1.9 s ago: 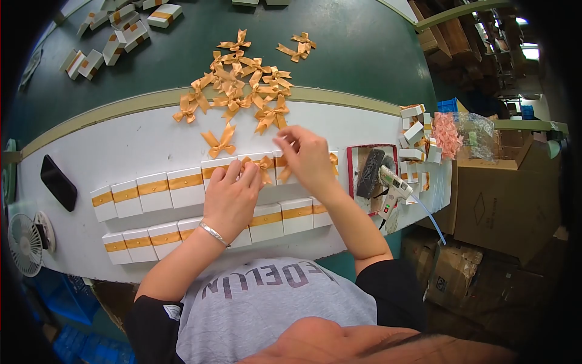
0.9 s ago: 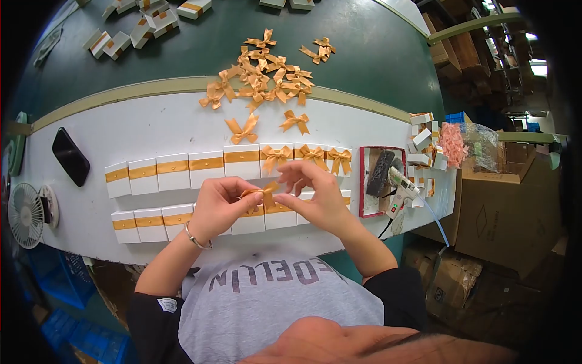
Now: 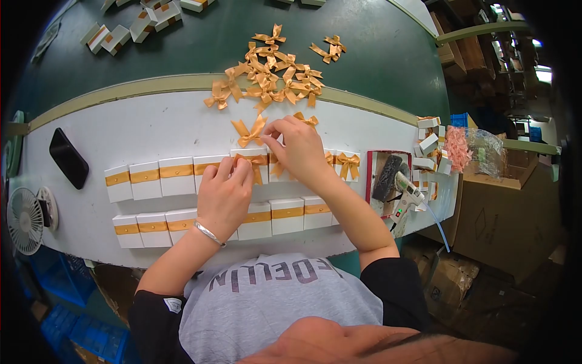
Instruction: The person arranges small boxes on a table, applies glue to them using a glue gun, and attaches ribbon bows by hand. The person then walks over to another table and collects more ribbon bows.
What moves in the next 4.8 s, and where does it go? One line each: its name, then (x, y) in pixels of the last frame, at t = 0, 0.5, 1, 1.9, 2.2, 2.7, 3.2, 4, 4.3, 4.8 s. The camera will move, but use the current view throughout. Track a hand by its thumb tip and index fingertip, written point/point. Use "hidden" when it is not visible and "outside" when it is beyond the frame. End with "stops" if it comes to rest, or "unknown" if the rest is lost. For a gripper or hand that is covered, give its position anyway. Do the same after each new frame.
gold ribbon bow: (249, 133) (241, 167) (220, 204) (214, 170) (209, 172) (201, 176) (191, 180) stops
gold ribbon bow: (307, 120) (307, 120) (307, 120) (306, 120) (236, 169) (173, 179) (175, 173) (169, 176) stops
gold ribbon bow: (217, 96) (217, 96) (217, 96) (217, 96) (217, 96) (217, 96) (217, 96) (191, 168) (188, 194) (178, 219)
left hand: (236, 183)/(245, 164) (246, 186)/(235, 159) (215, 210)/(203, 182) (199, 187)/(206, 167) (218, 199)/(209, 168) (160, 197)/(154, 184) (170, 190)/(169, 178) (187, 183)/(189, 167) (182, 200)/(183, 194) (166, 219)/(170, 216)
right hand: (266, 139)/(271, 136) (250, 181)/(248, 179) (227, 203)/(230, 198) (314, 129)/(319, 128) (254, 183)/(259, 179) (180, 176)/(183, 174) (182, 158)/(189, 155) (188, 170)/(188, 164) (189, 196)/(194, 194) (175, 214)/(184, 209)

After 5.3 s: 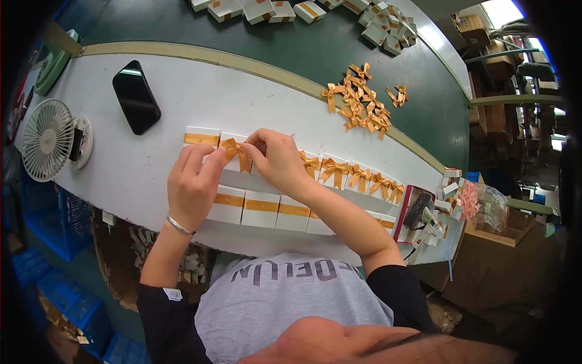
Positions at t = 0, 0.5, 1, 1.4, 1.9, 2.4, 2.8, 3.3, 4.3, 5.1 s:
gold ribbon bow: (331, 94) (331, 94) (300, 113) (292, 161) (274, 184) (223, 182) (200, 142) stops
gold ribbon bow: hidden hidden hidden hidden hidden hidden hidden hidden (358, 215) (387, 227)
left hand: (219, 162)/(221, 144) (229, 166)/(234, 150) (278, 146)/(275, 128) (285, 162)/(283, 154) (252, 174)/(251, 179) (210, 174)/(206, 165) (184, 155)/(187, 140) (192, 151)/(197, 139) (350, 217)/(345, 212) (374, 249)/(391, 235)
right hand: (245, 145)/(250, 146) (279, 123)/(286, 121) (300, 133)/(306, 133) (293, 169)/(299, 161) (284, 178)/(283, 185) (231, 178)/(237, 179) (205, 137)/(211, 138) (284, 122)/(287, 116) (364, 218)/(363, 208) (391, 226)/(390, 225)

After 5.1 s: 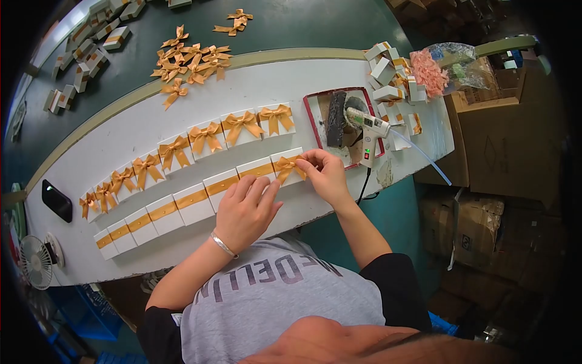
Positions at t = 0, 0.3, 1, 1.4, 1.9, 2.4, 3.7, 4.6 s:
gold ribbon bow: hidden hidden (219, 69) (221, 144) (251, 198) (247, 208) (258, 172) hidden
left hand: (275, 205)/(278, 177) (288, 190)/(287, 164) (231, 167)/(221, 135) (224, 158)/(217, 149) (249, 208)/(249, 206) (253, 211)/(249, 206) (250, 195)/(253, 173) (212, 160)/(214, 150)
right hand: (299, 160)/(299, 160) (295, 160)/(296, 159) (227, 71)/(227, 65) (232, 148)/(232, 135) (264, 197)/(260, 192) (257, 208)/(254, 203) (258, 147)/(265, 143) (224, 176)/(234, 162)

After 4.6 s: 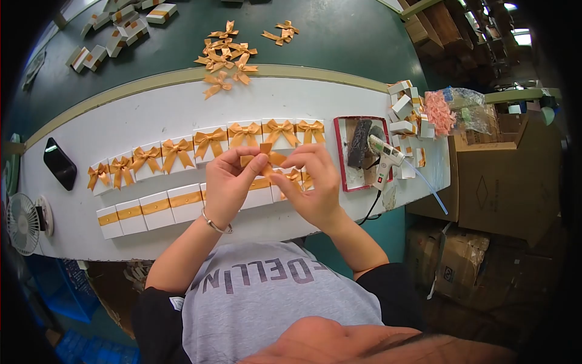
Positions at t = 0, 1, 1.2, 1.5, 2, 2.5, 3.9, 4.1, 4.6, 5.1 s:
gold ribbon bow: (264, 159) (261, 207) (260, 209) (252, 187) (259, 185) (253, 187) stops
gold ribbon bow: hidden (243, 70) (243, 70) (243, 70) (243, 70) (233, 137) (219, 194) (213, 196) stops
gold ribbon bow: (217, 85) (217, 85) (217, 85) (217, 85) (217, 85) (217, 85) (216, 84) (213, 88) (195, 218) (184, 203)
left hand: (261, 158)/(261, 149) (257, 210)/(260, 206) (253, 212)/(252, 200) (239, 205)/(244, 183) (243, 205)/(251, 182) (222, 169)/(213, 138) (209, 212)/(214, 192) (198, 206)/(193, 176) (189, 219)/(187, 211) (182, 221)/(180, 200)
right hand: (275, 175)/(288, 164) (272, 206)/(271, 199) (267, 203)/(265, 198) (262, 179)/(262, 176) (251, 106)/(257, 98) (252, 150)/(248, 150) (229, 86)/(236, 83) (224, 96)/(228, 92) (198, 212)/(199, 208) (188, 198)/(192, 196)

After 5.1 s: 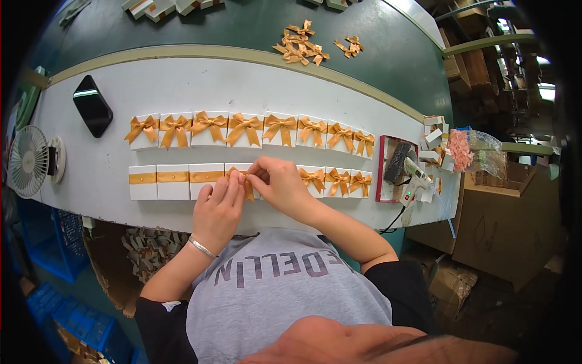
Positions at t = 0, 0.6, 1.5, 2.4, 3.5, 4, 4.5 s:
gold ribbon bow: hidden (298, 56) (203, 179) stops
gold ribbon bow: hidden hidden (308, 55) (317, 56) (200, 205) (167, 181) (177, 179)
left hand: (235, 197)/(238, 176) (233, 195)/(240, 173) (189, 201)/(182, 183) (200, 196)/(202, 174) (204, 204)/(206, 200) (164, 199)/(160, 183) (172, 194)/(170, 178)
right hand: (249, 176)/(253, 174) (304, 64)/(308, 62) (213, 175)/(215, 172) (323, 55)/(332, 57) (213, 198)/(214, 192) (178, 173)/(182, 170) (198, 134)/(201, 131)

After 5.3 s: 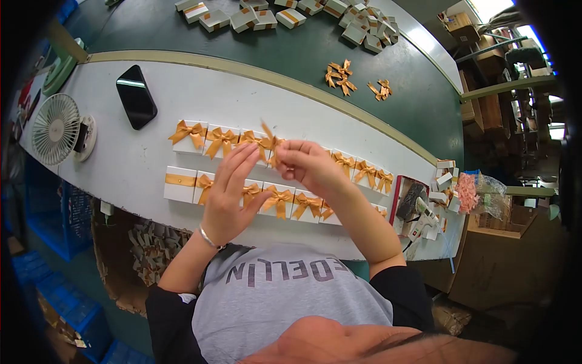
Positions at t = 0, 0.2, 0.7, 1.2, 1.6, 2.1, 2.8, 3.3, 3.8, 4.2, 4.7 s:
gold ribbon bow: (272, 141) (255, 185) (219, 217) (168, 182) (168, 179) (186, 183) hidden hidden (196, 190) hidden hidden
batch of white gift boxes with gold bands: (291, 179) (291, 179) (291, 179) (291, 179) (291, 179) (291, 179) (291, 179) (291, 179) (291, 179) (282, 178) (180, 254)
left hand: (266, 184)/(263, 155) (259, 194)/(258, 170) (228, 214)/(230, 209) (164, 191)/(156, 178) (174, 192)/(174, 179) (174, 190)/(178, 180) (215, 165)/(210, 129) (268, 166)/(256, 105) (277, 170)/(277, 129) (207, 163)/(202, 129) (124, 286)/(116, 282)
right hand: (280, 148)/(277, 156) (261, 189)/(262, 189) (231, 207)/(232, 203) (183, 177)/(189, 176) (183, 177)/(187, 174) (267, 209)/(270, 202) (359, 197)/(377, 170) (361, 198)/(388, 156) (332, 188)/(349, 150) (357, 204)/(365, 175) (201, 257)/(178, 231)

